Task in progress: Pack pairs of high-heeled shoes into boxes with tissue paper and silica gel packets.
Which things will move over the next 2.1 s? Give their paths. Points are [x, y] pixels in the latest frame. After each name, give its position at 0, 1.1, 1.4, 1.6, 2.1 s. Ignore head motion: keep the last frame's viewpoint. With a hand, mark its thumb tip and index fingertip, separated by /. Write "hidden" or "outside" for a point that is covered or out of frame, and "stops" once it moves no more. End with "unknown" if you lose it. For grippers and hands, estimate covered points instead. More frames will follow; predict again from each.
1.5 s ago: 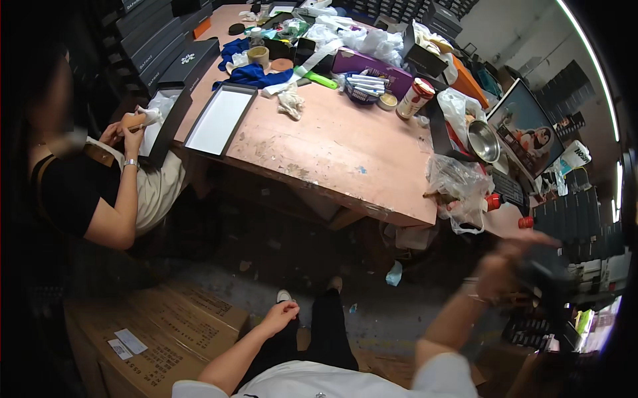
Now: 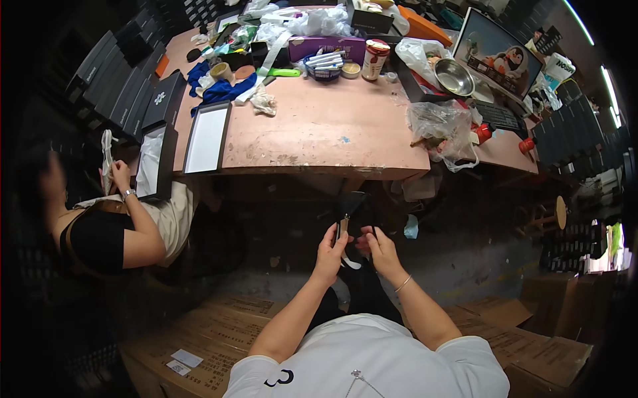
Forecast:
black high-heeled shoe: [349, 217] [384, 177] [458, 68] [547, 189] [602, 151]
left hand: [346, 233]/[344, 222] [318, 283]/[318, 279] [322, 281]/[322, 277] [324, 289]/[322, 285] [318, 298]/[317, 295]
right hand: [368, 235]/[362, 233] [376, 211]/[385, 190] [428, 125]/[452, 94] [455, 153]/[487, 142] [490, 123]/[534, 114]

